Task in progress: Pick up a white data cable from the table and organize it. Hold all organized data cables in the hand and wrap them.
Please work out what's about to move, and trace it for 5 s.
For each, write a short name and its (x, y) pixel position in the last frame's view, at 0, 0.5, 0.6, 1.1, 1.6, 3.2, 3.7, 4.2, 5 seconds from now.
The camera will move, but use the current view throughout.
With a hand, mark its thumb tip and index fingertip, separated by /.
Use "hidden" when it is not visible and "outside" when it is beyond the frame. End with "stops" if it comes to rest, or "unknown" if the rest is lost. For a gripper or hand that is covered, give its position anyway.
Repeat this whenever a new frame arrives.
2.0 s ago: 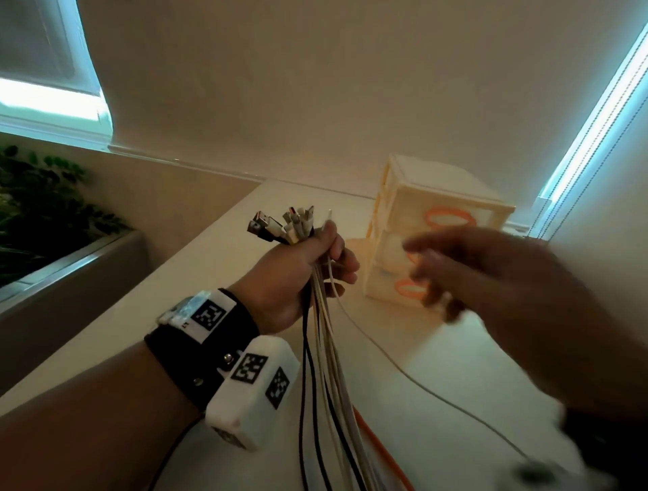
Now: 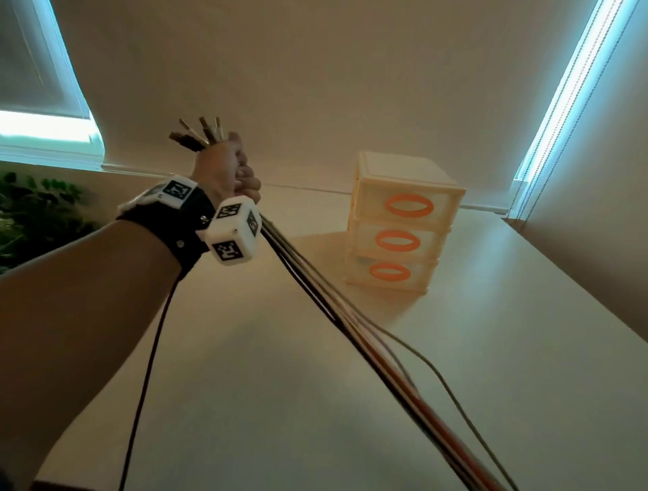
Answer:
bundle of multicolored data cables: hidden hidden hidden hidden (374, 235) (384, 285) (382, 274) (415, 288) (385, 243)

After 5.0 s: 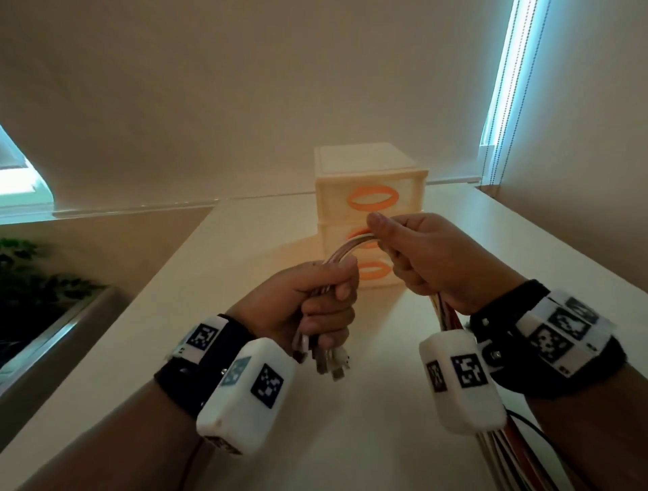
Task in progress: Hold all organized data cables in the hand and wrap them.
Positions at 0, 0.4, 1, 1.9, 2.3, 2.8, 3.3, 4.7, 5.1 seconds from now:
bundle of multicolored data cables: (349, 248) (367, 258) (294, 281) (277, 294) (287, 319) (329, 297) (323, 296) (237, 268) (248, 285)
left hand: (364, 266)/(349, 294) (401, 294)/(388, 338) (269, 193)/(279, 224) (256, 198)/(274, 187) (292, 221)/(293, 191) (370, 291)/(336, 313) (319, 231)/(353, 321) (275, 219)/(264, 258) (249, 200)/(257, 230)
right hand: (371, 213)/(389, 247) (380, 212)/(386, 245) (309, 248)/(308, 283) (281, 332)/(288, 352) (308, 363)/(319, 366) (322, 324)/(336, 319) (293, 214)/(320, 223) (265, 190)/(252, 253) (277, 251)/(293, 299)

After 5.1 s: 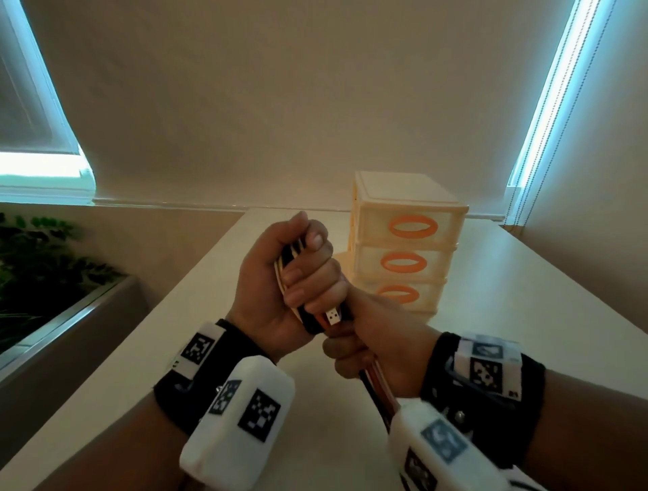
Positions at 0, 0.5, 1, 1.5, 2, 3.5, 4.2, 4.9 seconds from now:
bundle of multicolored data cables: (304, 294) (301, 293) (331, 285) (353, 322) (331, 315) (297, 279) (261, 263) (268, 249)
left hand: (320, 217)/(326, 245) (302, 217)/(308, 239) (373, 270)/(348, 298) (414, 326)/(384, 348) (384, 294)/(375, 311) (321, 236)/(327, 252) (233, 178)/(289, 168) (312, 225)/(312, 212)
right hand: (327, 265)/(340, 312) (323, 354)/(336, 375) (352, 370)/(368, 348) (369, 278)/(390, 265) (350, 221)/(327, 262) (326, 290)/(324, 304) (313, 316)/(317, 336) (313, 355)/(320, 347)

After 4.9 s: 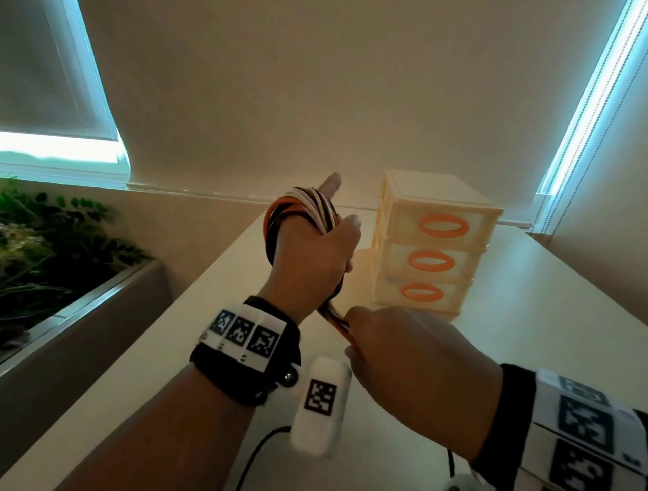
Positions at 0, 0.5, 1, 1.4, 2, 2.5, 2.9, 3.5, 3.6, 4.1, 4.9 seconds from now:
bundle of multicolored data cables: (306, 238) (348, 271) (379, 285) (384, 297) (365, 295) (350, 294) (344, 286) (335, 280) (333, 277) (328, 271) (320, 262)
left hand: (350, 217)/(348, 205) (415, 239)/(377, 285) (455, 283)/(443, 296) (447, 256)/(471, 281) (411, 249)/(386, 285) (394, 263)/(411, 269) (372, 226)/(378, 235) (360, 219)/(363, 229) (359, 218)/(359, 229) (341, 208)/(347, 216) (322, 201)/(330, 206)
right hand: (344, 341)/(350, 335) (356, 350)/(354, 318) (390, 356)/(397, 306) (391, 315)/(404, 265) (353, 276)/(329, 197) (398, 215)/(392, 222) (377, 238)/(366, 257) (387, 275)/(396, 228) (401, 267)/(406, 223) (409, 291)/(374, 276) (357, 295)/(360, 282)

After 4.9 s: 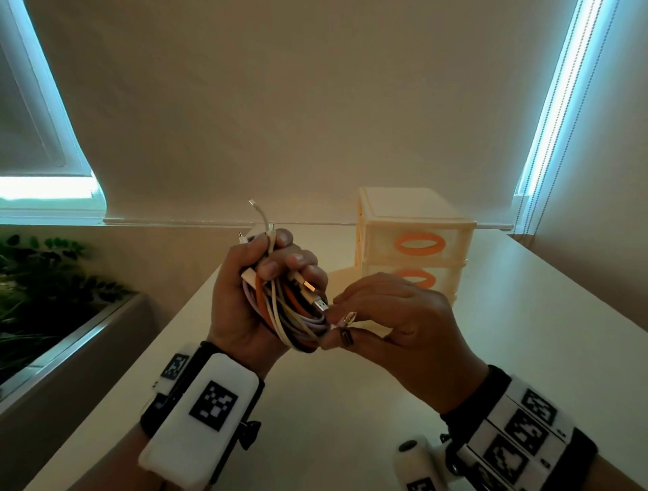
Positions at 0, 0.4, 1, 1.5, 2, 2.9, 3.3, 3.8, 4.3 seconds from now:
bundle of multicolored data cables: (287, 302) (297, 303) (296, 306) (327, 335) (333, 350) (347, 362) (380, 298) (450, 284) (441, 290)
left hand: (283, 237)/(293, 241) (295, 239)/(304, 247) (325, 259)/(333, 262) (354, 286)/(372, 284) (355, 285)/(371, 289) (369, 317)/(357, 331) (401, 258)/(394, 278) (440, 224)/(464, 256) (421, 229)/(448, 263)
right hand: (330, 332)/(332, 318) (330, 331)/(344, 332) (314, 350)/(347, 348) (339, 347)/(363, 225) (357, 259)/(312, 267) (358, 289)/(341, 308) (363, 269)/(355, 242) (413, 228)/(393, 227) (399, 242)/(387, 228)

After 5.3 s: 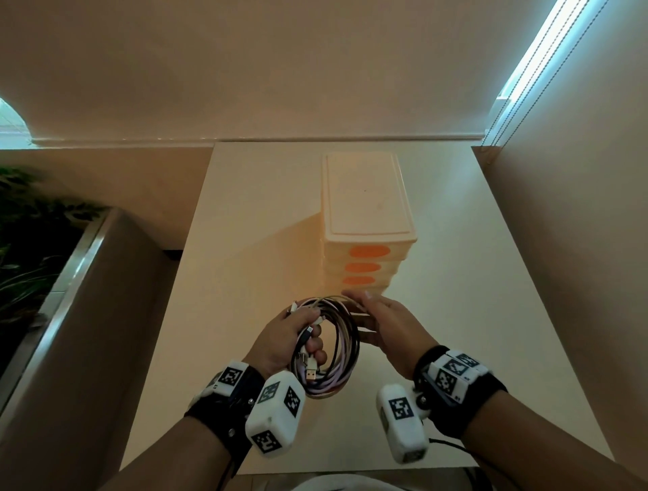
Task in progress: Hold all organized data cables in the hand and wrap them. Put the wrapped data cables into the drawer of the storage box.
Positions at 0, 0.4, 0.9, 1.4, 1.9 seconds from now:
bundle of multicolored data cables: (324, 346) (320, 361) (307, 365) (300, 361) (300, 365)
translucent drawer with orange handle: (358, 281) (358, 281) (359, 282) (361, 293) (363, 326)
left hand: (318, 312)/(317, 316) (319, 325)/(319, 323) (304, 330)/(303, 330) (296, 325)/(296, 327) (298, 329)/(298, 332)
right hand: (363, 291)/(343, 294) (362, 305)/(353, 293) (364, 290)/(358, 290) (359, 295)/(351, 307) (361, 353)/(348, 366)

